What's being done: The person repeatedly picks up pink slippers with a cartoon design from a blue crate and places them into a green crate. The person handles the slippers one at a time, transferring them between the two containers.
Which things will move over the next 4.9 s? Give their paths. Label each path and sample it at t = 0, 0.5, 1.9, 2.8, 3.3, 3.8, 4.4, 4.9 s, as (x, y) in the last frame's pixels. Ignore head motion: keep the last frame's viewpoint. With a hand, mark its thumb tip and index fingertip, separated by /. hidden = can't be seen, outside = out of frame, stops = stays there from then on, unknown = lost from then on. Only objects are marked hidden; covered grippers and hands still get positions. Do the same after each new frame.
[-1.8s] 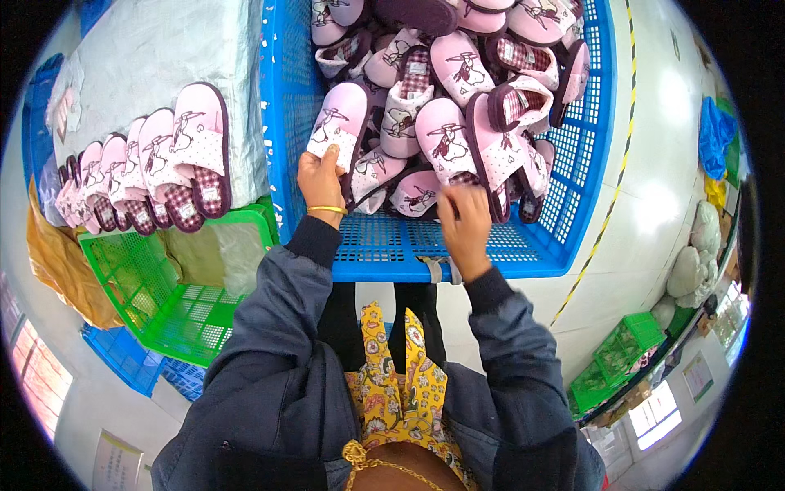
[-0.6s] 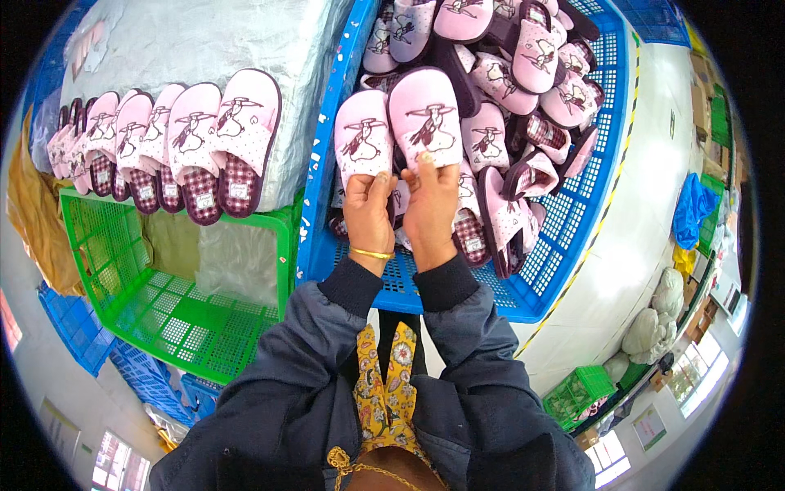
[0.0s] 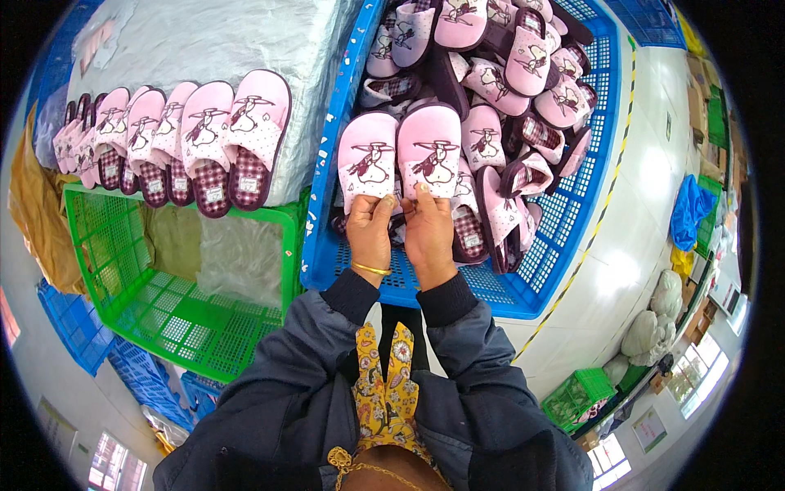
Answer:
pink cartoon slipper: (368, 160) (388, 220) (390, 252) (404, 205) (336, 141) (215, 51) (251, 44) (259, 53)
pink cartoon slipper: (429, 150) (502, 200) hidden hidden hidden hidden hidden hidden
pink cartoon slipper: hidden hidden (429, 123) (461, 191) (375, 83) outside outside (305, 31)
left hand: (387, 199)/(387, 199) (390, 247)/(388, 243) (393, 274)/(383, 275) (426, 239)/(430, 237) (322, 240)/(319, 235) (352, 261)/(356, 242) (349, 261)/(354, 249) (345, 205)/(349, 192)
right hand: (423, 187)/(424, 180) (496, 232)/(496, 226) (440, 135)/(447, 147) (424, 229)/(432, 214) (384, 137)/(392, 137) (260, 15)/(272, 16) (285, 24)/(301, 17) (417, 161)/(418, 159)

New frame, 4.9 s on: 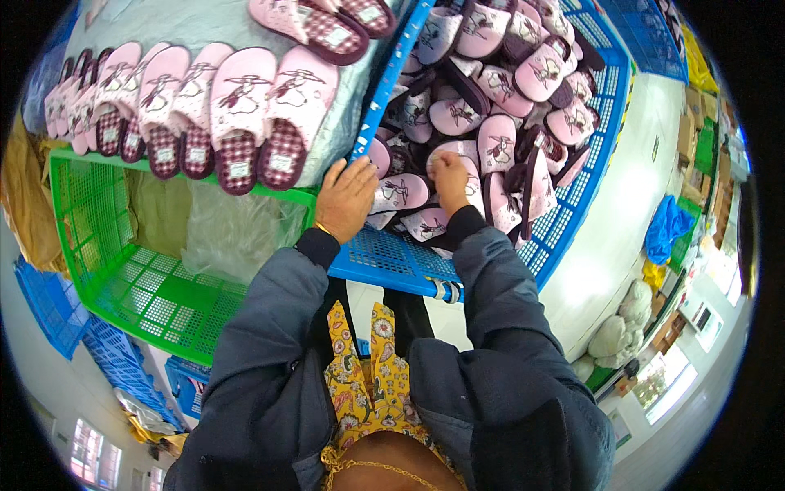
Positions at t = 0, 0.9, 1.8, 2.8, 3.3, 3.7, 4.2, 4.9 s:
pink cartoon slipper: hidden hidden (396, 96) (477, 159) (482, 216) (431, 232) (432, 226) (422, 237)
pink cartoon slipper: hidden hidden hidden (413, 203) (383, 199) (415, 188) (411, 182) (415, 188)
left hand: (370, 193)/(375, 181) (357, 185)/(368, 174) (360, 184)/(370, 175) (400, 209)/(389, 185) (362, 189)/(358, 179) (372, 188)/(383, 178) (360, 192)/(379, 181) (360, 195)/(370, 183)
right hand: (432, 156)/(432, 154) (401, 105)/(403, 98) (384, 120)/(383, 105) (459, 196)/(459, 183) (494, 230)/(493, 239) (436, 249)/(439, 251) (436, 250)/(450, 250) (428, 238)/(443, 201)

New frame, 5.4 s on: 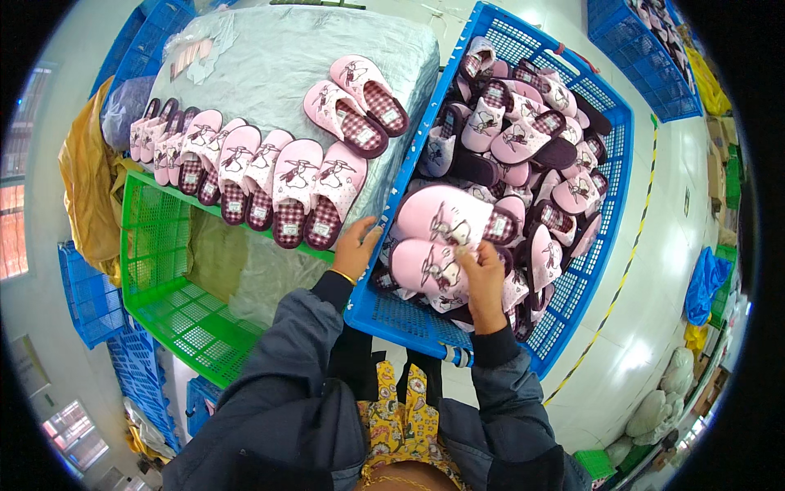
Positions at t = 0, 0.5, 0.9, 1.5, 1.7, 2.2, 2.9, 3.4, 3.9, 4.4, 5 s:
pink cartoon slipper: (435, 266) (429, 198) (383, 57) (374, 58) hidden hidden hidden hidden (376, 51) stops
pink cartoon slipper: (454, 217) (453, 151) (418, 26) hidden hidden hidden hidden hidden hidden hidden hidden
pink cartoon slipper: hidden hidden hidden hidden hidden (435, 156) (430, 254) (454, 290) (448, 287) (435, 288) (419, 280)
left hand: (379, 232)/(378, 217) (378, 232)/(384, 215) (383, 231)/(390, 216) (386, 235)/(391, 219) (380, 232)/(388, 217) (372, 228)/(380, 215) (370, 225)/(377, 214) (365, 220)/(374, 209) (367, 221)/(371, 208) (390, 237)/(398, 228) (390, 242)/(396, 236)
right hand: (459, 251)/(460, 244) (469, 180)/(468, 176) (432, 37)/(431, 34) (408, 27)/(406, 25) (452, 92)/(450, 99) (448, 144)/(444, 137) (445, 269)/(446, 267) (451, 301)/(449, 306) (443, 296)/(443, 301) (435, 300)/(434, 302) (424, 293)/(431, 300)

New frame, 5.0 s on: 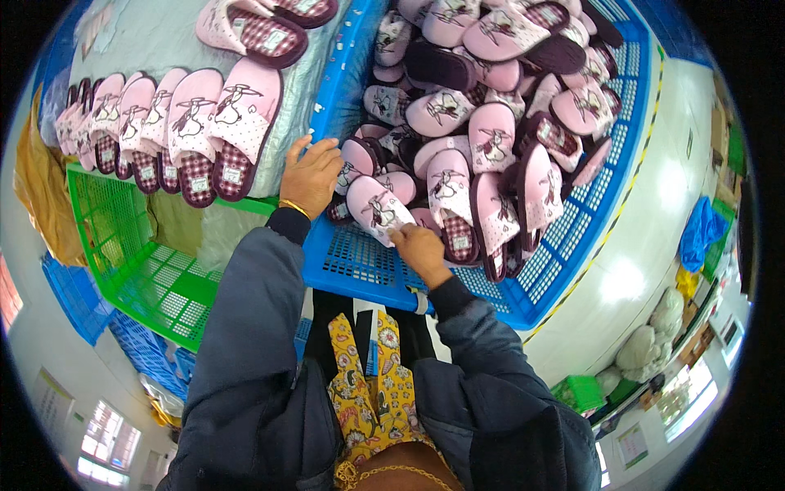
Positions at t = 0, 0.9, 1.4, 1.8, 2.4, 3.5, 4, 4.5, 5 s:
pink cartoon slipper: (381, 211) (383, 220) (383, 220) (383, 220) (383, 220) (376, 222) (295, 137) (214, 83) (216, 87)
pink cartoon slipper: (386, 104) (376, 101) (385, 105) (388, 105) (373, 165) (422, 198) (354, 66) (260, 24) (256, 24)
left hand: (333, 172)/(340, 163) (338, 178)/(344, 168) (337, 178)/(344, 169) (336, 172)/(344, 158) (345, 181)/(367, 169) (336, 195)/(342, 182) (343, 195)/(353, 178) (347, 199)/(351, 189) (336, 197)/(342, 188)
right hand: (389, 227)/(400, 234) (385, 100)/(399, 92) (395, 72)/(392, 79) (399, 126)/(400, 131) (399, 189)/(403, 182) (411, 226)/(410, 214) (363, 127)/(374, 120) (243, 64)/(255, 50) (396, 184)/(397, 172)

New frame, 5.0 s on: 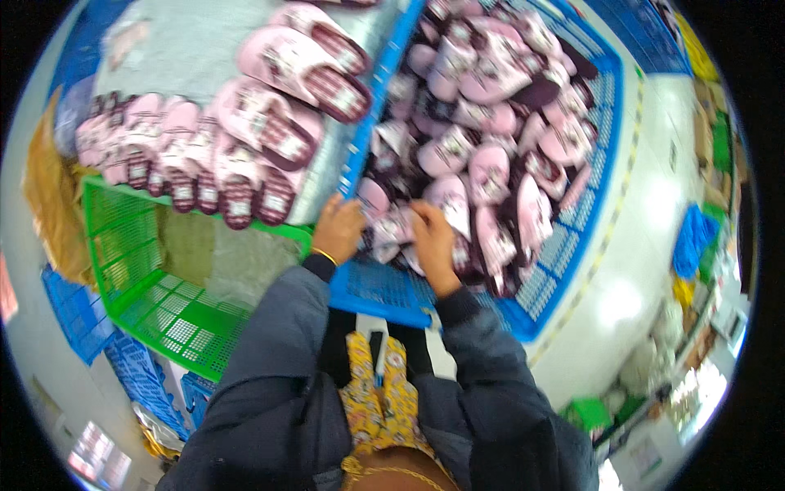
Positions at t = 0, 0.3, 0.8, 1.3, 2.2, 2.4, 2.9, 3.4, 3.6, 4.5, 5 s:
pink cartoon slipper: (488, 173) (488, 173) (488, 173) (488, 173) (492, 173) (483, 171) (423, 163) (378, 196) (379, 200) (376, 221) (374, 219)
right hand: (412, 215)/(413, 205) (413, 194)/(415, 187) (308, 103)/(321, 89) (279, 90)/(281, 87) (485, 187)/(476, 189) (491, 189)/(482, 195) (432, 184)/(430, 191) (375, 217)/(372, 220) (369, 225)/(365, 227) (454, 152)/(463, 145) (396, 157)/(404, 152)

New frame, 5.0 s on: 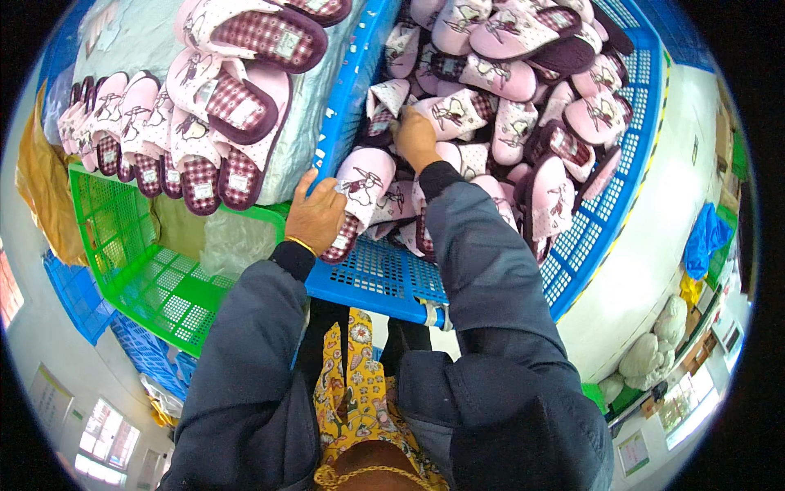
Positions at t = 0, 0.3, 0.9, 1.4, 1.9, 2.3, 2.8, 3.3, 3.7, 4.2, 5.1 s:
pink cartoon slipper: (357, 199) (353, 196) (370, 211) (358, 198) (358, 197) (359, 197) (359, 197) (362, 201) (375, 211) (248, 259) (95, 221)
pink cartoon slipper: (451, 115) (451, 115) (451, 115) (451, 115) (434, 130) (454, 168) hidden hidden hidden hidden hidden
pink cartoon slipper: (385, 107) (388, 105) (397, 116) (369, 129) (369, 129) (369, 129) (369, 129) (369, 129) hidden hidden hidden
pink cartoon slipper: (450, 198) (450, 198) (450, 198) (450, 198) (450, 198) (424, 230) (416, 230) (416, 230) (416, 230) hidden hidden
pink cartoon slipper: (486, 216) (486, 216) (486, 216) (486, 216) (463, 247) (450, 264) (484, 269) (511, 273) (511, 273) hidden hidden
pink cartoon slipper: hidden hidden (449, 104) (449, 104) (449, 104) (449, 104) (451, 113) (450, 124) (472, 196) (303, 264) (76, 181)
left hand: (341, 208)/(338, 205) (343, 211)/(340, 208) (340, 209)/(339, 207) (342, 214)/(340, 206) (344, 213)/(342, 206) (344, 214)/(341, 207) (342, 214)/(340, 206) (343, 210)/(341, 202) (350, 212)/(349, 201) (257, 252)/(246, 240) (127, 215)/(128, 222)
right hand: (393, 120)/(403, 115) (374, 119)/(395, 115) (407, 148)/(411, 129) (404, 142)/(404, 138) (453, 111)/(472, 101) (438, 219)/(449, 205) (444, 122)/(440, 122) (458, 151)/(455, 159) (476, 207)/(474, 211) (382, 241)/(380, 254) (123, 175)/(138, 172)

